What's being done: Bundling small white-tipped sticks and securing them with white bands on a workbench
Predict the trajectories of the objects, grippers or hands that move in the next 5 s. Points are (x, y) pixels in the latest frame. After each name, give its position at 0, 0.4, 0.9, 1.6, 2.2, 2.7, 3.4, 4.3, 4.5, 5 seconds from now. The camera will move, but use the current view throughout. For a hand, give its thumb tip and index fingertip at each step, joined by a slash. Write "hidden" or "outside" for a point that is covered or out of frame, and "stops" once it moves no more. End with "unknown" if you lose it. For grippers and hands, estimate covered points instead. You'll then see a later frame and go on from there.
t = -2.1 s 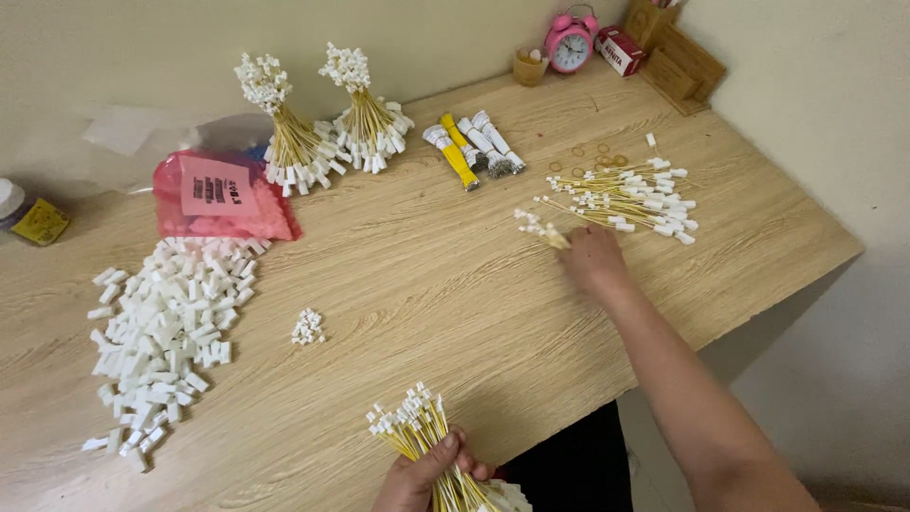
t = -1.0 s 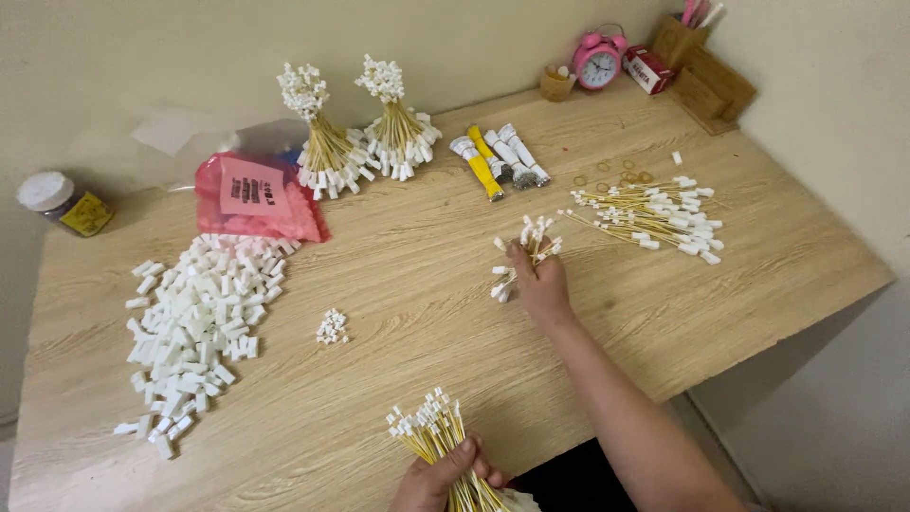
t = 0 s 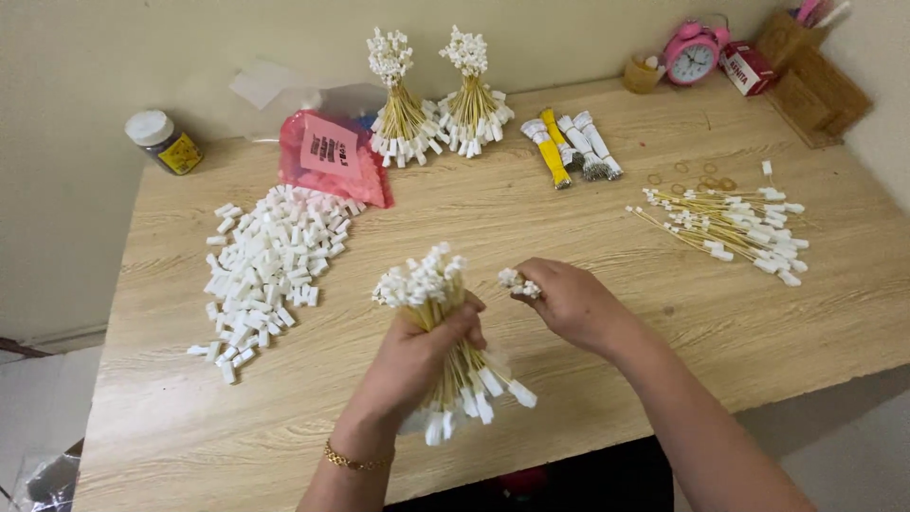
large bunch of white-tipped sticks: (445, 341) (448, 343) (490, 354) (487, 385) (453, 383) (459, 383) (468, 393) (464, 404) stops
small handful of white-tipped sticks: (526, 290) (530, 286) (517, 310) hidden hidden hidden hidden hidden hidden hidden
thick handful of white-tipped sticks: (725, 236) (725, 236) (725, 236) (725, 236) (731, 232) (733, 233) (659, 267) (690, 208) (688, 207) (591, 264)
left hand: (472, 308)/(481, 323) (469, 307)/(478, 307) (495, 343)/(497, 301) (505, 355)/(513, 351) (457, 349)/(464, 358) (460, 353)/(470, 356) (475, 355)/(483, 361) (470, 368)/(478, 374) (470, 369)/(477, 373) (471, 371)/(476, 381)
right hand: (522, 296)/(521, 287) (516, 272)/(506, 277) (495, 295)/(480, 274) (504, 260)/(483, 269) (643, 226)/(648, 229) (708, 241)/(730, 236) (640, 257)/(650, 256) (693, 181)/(680, 201) (684, 183)/(665, 188) (582, 245)/(577, 242)

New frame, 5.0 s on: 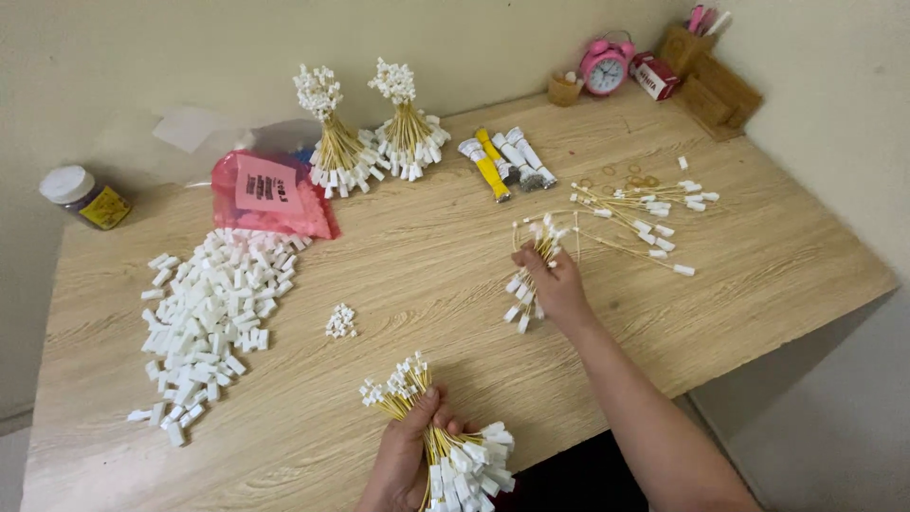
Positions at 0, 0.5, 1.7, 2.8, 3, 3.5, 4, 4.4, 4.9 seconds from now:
large bunch of white-tipped sticks: (432, 431) (431, 426) (409, 399) (410, 394) stops
loose handful of white-tipped sticks: (628, 220) (628, 220) (628, 220) (618, 226) (599, 234) (555, 242) (589, 232) (614, 218) (609, 247)
left hand: (436, 391)/(441, 400) (446, 382)/(446, 386) (404, 354)/(419, 367) (403, 356)/(412, 351) (402, 355)/(412, 350) (407, 358)/(417, 352) stops
right hand: (527, 253)/(523, 250) (521, 250)/(511, 262) (479, 256)/(493, 247) (607, 228)/(616, 239) (564, 246)/(593, 249) (538, 251)/(544, 233) (586, 224)/(588, 238) (599, 217)/(605, 196) (604, 236)/(608, 227)

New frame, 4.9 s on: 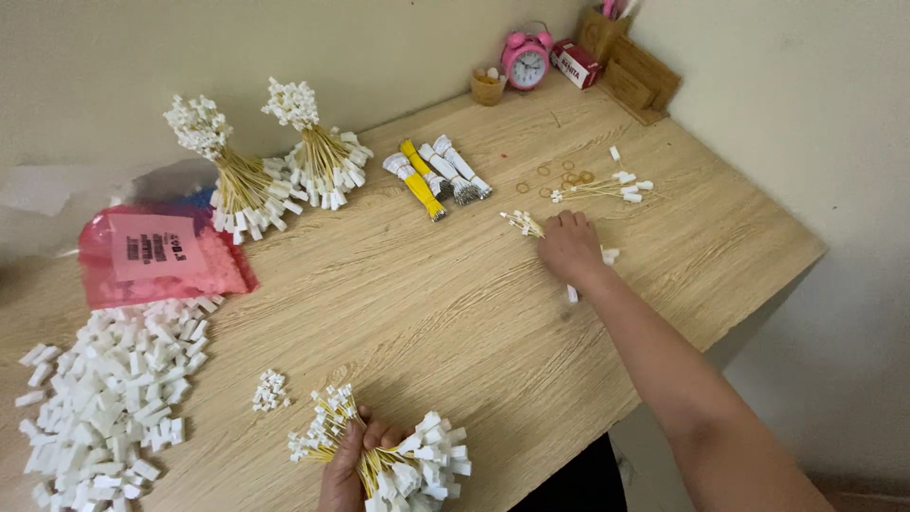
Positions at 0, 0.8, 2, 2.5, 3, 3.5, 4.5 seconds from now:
large bunch of white-tipped sticks: (370, 455) (374, 454) (372, 432) (375, 445) (397, 442) (395, 435) (406, 463)
loose handful of white-tipped sticks: (556, 249) (538, 253) (453, 353) (425, 387) (410, 392) hidden hidden
left hand: (352, 423)/(365, 412) (356, 420)/(369, 407) (394, 384)/(403, 408) (390, 394)/(400, 404) (418, 395)/(415, 393) (400, 391)/(407, 379) (419, 404)/(433, 400)
right hand: (549, 239)/(553, 228) (531, 227)/(524, 229) (446, 352)/(443, 349) (428, 377)/(428, 380) (396, 370)/(375, 335) (399, 388)/(388, 323) (402, 416)/(354, 370)

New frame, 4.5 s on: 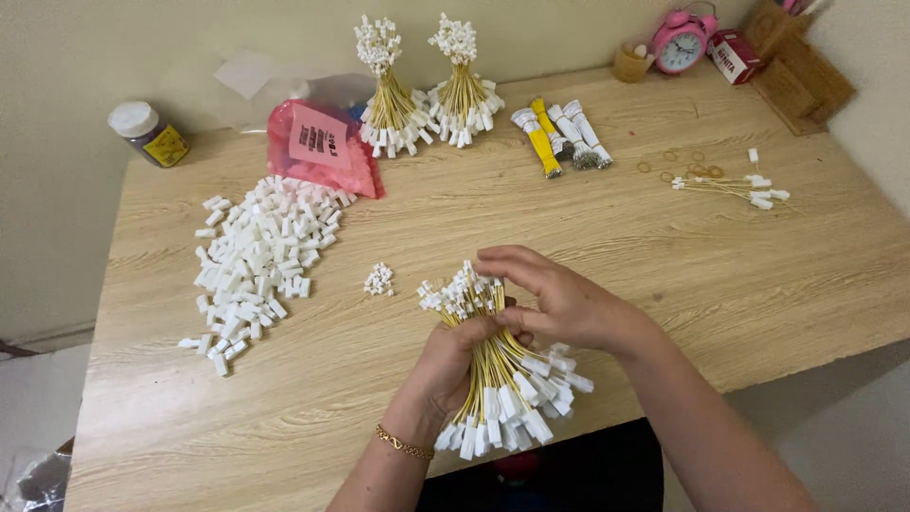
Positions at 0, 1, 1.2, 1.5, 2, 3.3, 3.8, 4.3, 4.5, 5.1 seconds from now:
large bunch of white-tipped sticks: (491, 356) (494, 369) (499, 387) (499, 375) (501, 373) (498, 371) (489, 369) (503, 422) (507, 436) (456, 372)
left hand: (510, 316)/(521, 318) (519, 345)/(523, 349) (522, 362)/(523, 362) (513, 354)/(519, 355) (522, 349)/(523, 351) (515, 321)/(527, 321) (513, 346)/(512, 329) unknown
right hand: (501, 312)/(471, 263) (499, 298)/(481, 256) (490, 341)/(474, 299) (484, 316)/(462, 280) (499, 292)/(475, 260) (571, 248)/(572, 226) (491, 314)/(487, 295) (490, 387)/(472, 394) (506, 386)/(479, 382) (708, 204)/(717, 187)

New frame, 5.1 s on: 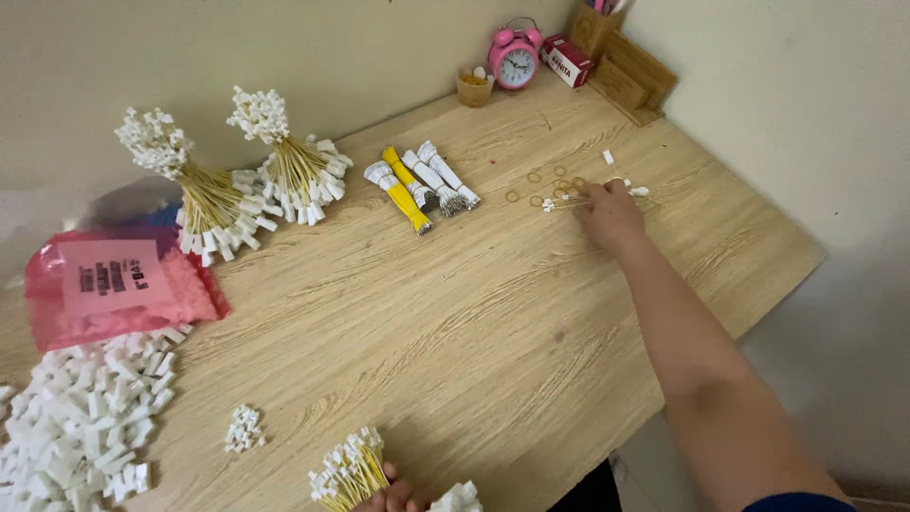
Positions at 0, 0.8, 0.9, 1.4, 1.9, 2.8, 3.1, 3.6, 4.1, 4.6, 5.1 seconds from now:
large bunch of white-tipped sticks: (373, 491) (390, 490) (387, 494) outside (374, 509) outside outside (338, 453) (352, 441) outside outside
few white-tipped sticks: (591, 199) (571, 254) (565, 259) (446, 445) outside hidden hidden hidden hidden hidden hidden
rubber band: hidden hidden hidden hidden (496, 230) (496, 230) (496, 230) (508, 198) (359, 359) outside outside
left hand: (371, 483)/(388, 456) (382, 481)/(400, 456) (382, 479)/(398, 455) (362, 469)/(379, 446) (393, 458)/(404, 437) (404, 488)/(414, 480) (371, 476)/(377, 477) (350, 433)/(369, 436) (370, 413)/(363, 391) (373, 462)/(380, 477) (365, 470)/(386, 469)
right hand: (580, 212)/(584, 193) (561, 246)/(567, 248) (553, 246)/(554, 254) (429, 419)/(428, 427) (364, 428)/(343, 424) outside/(287, 492) (452, 273)/(448, 266) (509, 202)/(516, 197) (400, 329)/(404, 339) (377, 426)/(380, 438) (405, 412)/(396, 435)

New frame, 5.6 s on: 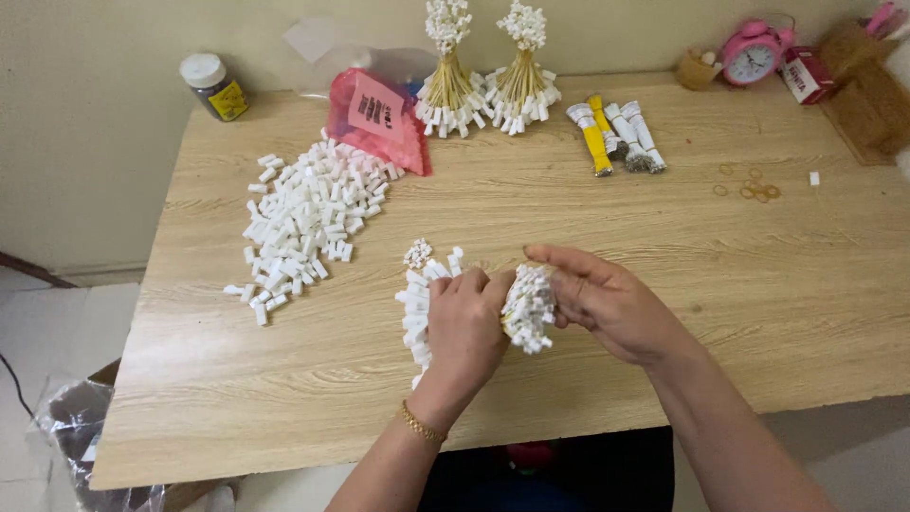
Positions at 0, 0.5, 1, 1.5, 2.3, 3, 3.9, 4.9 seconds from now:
large bunch of white-tipped sticks: (481, 310) (470, 293) (506, 303) (546, 272) outside (627, 15) (597, 63) (617, 48)
rubber band: (512, 296) (491, 288) hidden hidden hidden hidden hidden hidden
yellow wire bundle with white top: (593, 139) (593, 139) (593, 139) (593, 139) (593, 139) (602, 166) (593, 190) (603, 183)
yellow wire bundle with white wrap: (606, 128) (606, 128) (606, 128) (606, 128) (606, 128) (616, 148) (607, 171) (622, 177)
white wire bundle: (626, 135) (626, 135) (626, 135) (626, 135) (626, 135) (634, 162) (627, 185) (599, 228)
white wire bundle: (644, 135) (644, 135) (644, 135) (644, 135) (644, 135) (655, 165) (651, 179) (645, 190)
left hand: (495, 303)/(512, 279) (499, 300)/(486, 277) (509, 287)/(510, 295) (531, 344)/(531, 282) (565, 252)/(562, 204) (663, 216)/(665, 173) (652, 240)/(660, 198) (576, 255)/(557, 224)
right hand: (556, 279)/(529, 251) (524, 328)/(500, 305) (492, 299)/(539, 214) (531, 236)/(581, 185) outside outside (600, 55)/(644, 1) (620, 244)/(609, 250)

